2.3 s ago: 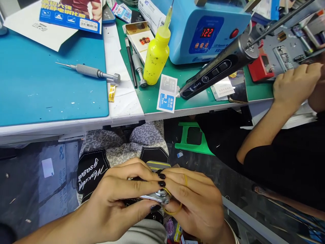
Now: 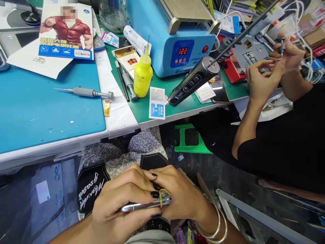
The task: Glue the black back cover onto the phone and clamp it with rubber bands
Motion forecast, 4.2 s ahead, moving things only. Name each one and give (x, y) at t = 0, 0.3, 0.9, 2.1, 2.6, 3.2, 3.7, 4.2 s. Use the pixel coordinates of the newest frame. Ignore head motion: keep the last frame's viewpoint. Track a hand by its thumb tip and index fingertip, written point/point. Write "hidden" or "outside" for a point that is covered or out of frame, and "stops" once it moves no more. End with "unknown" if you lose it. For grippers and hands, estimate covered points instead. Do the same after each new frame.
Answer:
silver smartphone: (147, 202) (149, 203) (149, 194) hidden hidden (67, 196) outside (78, 202)
yellow rubber band: (161, 197) (161, 200) (160, 190) (156, 177) (177, 199) (116, 192) outside (135, 212)
left hand: (159, 209)/(159, 204) (156, 207)/(156, 203) (159, 199)/(156, 193) unknown
right hand: (145, 200)/(151, 194) (146, 198)/(158, 202) (150, 184)/(157, 193) (177, 238)/(174, 178) unknown

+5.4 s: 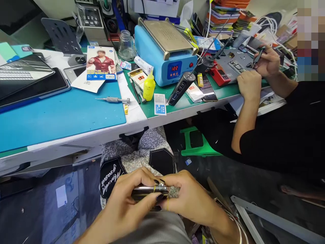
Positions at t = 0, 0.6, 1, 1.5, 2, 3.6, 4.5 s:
silver smartphone: (150, 192) (153, 181) (149, 171) (146, 176) (146, 179) (148, 150) (62, 122)
yellow rubber band: (158, 188) (167, 179) (160, 163) (158, 166) (158, 173) (156, 155) hidden
left hand: (157, 193)/(154, 195) (158, 180)/(154, 181) (153, 175)/(155, 156) (147, 171)/(155, 170) (146, 173)/(153, 172) (154, 150)/(156, 148) (94, 104)/(100, 108)
right hand: (158, 204)/(158, 202) (158, 183)/(153, 182) (155, 168)/(148, 160) (152, 175)/(147, 157) (152, 178)/(147, 164) (158, 154)/(160, 162) (148, 120)/(145, 125)

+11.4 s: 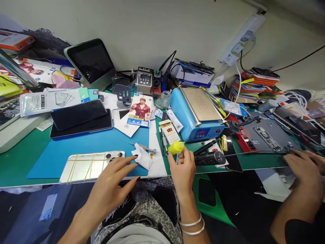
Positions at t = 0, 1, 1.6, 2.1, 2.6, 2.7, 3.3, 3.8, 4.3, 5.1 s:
silver smartphone: (91, 167) (91, 167) (91, 167) (91, 167) (91, 167) (91, 167) (86, 166) (85, 166) (85, 166) (86, 168)
yellow needle-tip squeeze bottle: (176, 148) (170, 177) (170, 148) (141, 138) stops
white cleaning cloth: (143, 157) (143, 156) (143, 156) (143, 156) (142, 155) (140, 155) (120, 163) (120, 168) (140, 153) (116, 160)
left hand: (133, 175)/(137, 164) (74, 167)/(75, 155) (83, 165)/(85, 151) (107, 171)/(113, 161) (102, 177)/(113, 165) (101, 178)/(113, 166) (104, 178)/(112, 167) (104, 178)/(112, 166) (104, 177)/(113, 163) (97, 173)/(103, 157)
right hand: (171, 153)/(180, 147) (167, 178)/(164, 170) (164, 150)/(170, 139) (154, 142)/(155, 137) (142, 154)/(140, 152) (139, 155)/(137, 154) (123, 159)/(117, 162) (122, 158)/(117, 163) (137, 152)/(133, 151) (110, 161)/(114, 158)

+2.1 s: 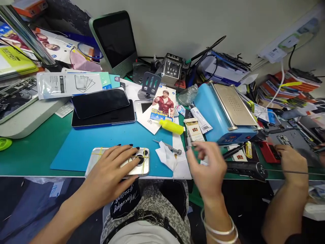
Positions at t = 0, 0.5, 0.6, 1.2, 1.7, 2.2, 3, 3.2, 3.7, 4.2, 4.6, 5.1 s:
silver smartphone: (118, 162) (118, 162) (118, 162) (110, 162) (109, 162) (109, 163) (113, 167) (112, 167) (113, 171) (110, 170) (115, 165) (114, 164)
white cleaning cloth: (166, 156) (166, 155) (163, 155) (144, 163) (144, 168) (167, 155) (145, 162) (144, 160) (138, 164) (135, 165) (142, 163) (144, 158)
left hand: (134, 172)/(140, 161) (128, 177)/(140, 166) (127, 178)/(139, 167) (130, 178)/(139, 168) (129, 178)/(138, 166) (128, 176)/(139, 162) (125, 173)/(133, 157) (126, 172)/(134, 156) (120, 175)/(124, 152) (117, 174)/(123, 153) (124, 171)/(129, 153) (125, 169)/(131, 161)
right hand: (187, 145)/(188, 141) (168, 156)/(166, 153) (166, 157)/(164, 155) (149, 159)/(143, 162) (148, 159)/(144, 164) (167, 155)/(165, 153) (142, 163)/(147, 161) (141, 163)/(145, 160) (140, 159)/(144, 159) (137, 160)/(138, 160) (141, 160)/(142, 160) (139, 159)/(143, 159)

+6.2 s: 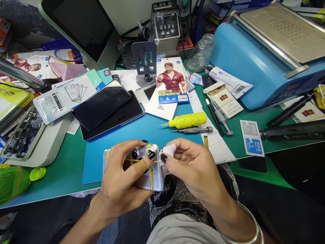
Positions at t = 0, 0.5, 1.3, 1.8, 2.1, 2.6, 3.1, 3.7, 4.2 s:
silver smartphone: (135, 167) (134, 164) (137, 168) (148, 182) (153, 188) (174, 182) (154, 180) (151, 174) (135, 175)
white cleaning cloth: (168, 153) (165, 151) (167, 156) (178, 160) (181, 175) (223, 195) (214, 186) (190, 169) (123, 159)
left hand: (150, 168)/(153, 160) (150, 167)/(152, 157) (150, 169)/(151, 160) (154, 181)/(153, 161) (157, 184)/(154, 166) (181, 205)/(158, 154) (154, 183)/(155, 171) (145, 171)/(146, 164) (134, 162)/(135, 150)
right hand: (161, 160)/(165, 155) (160, 156)/(163, 153) (159, 154)/(163, 151) (178, 150)/(180, 146) (181, 162)/(178, 166) (200, 185)/(193, 198) (174, 180)/(167, 183) (166, 171)/(160, 170) unknown

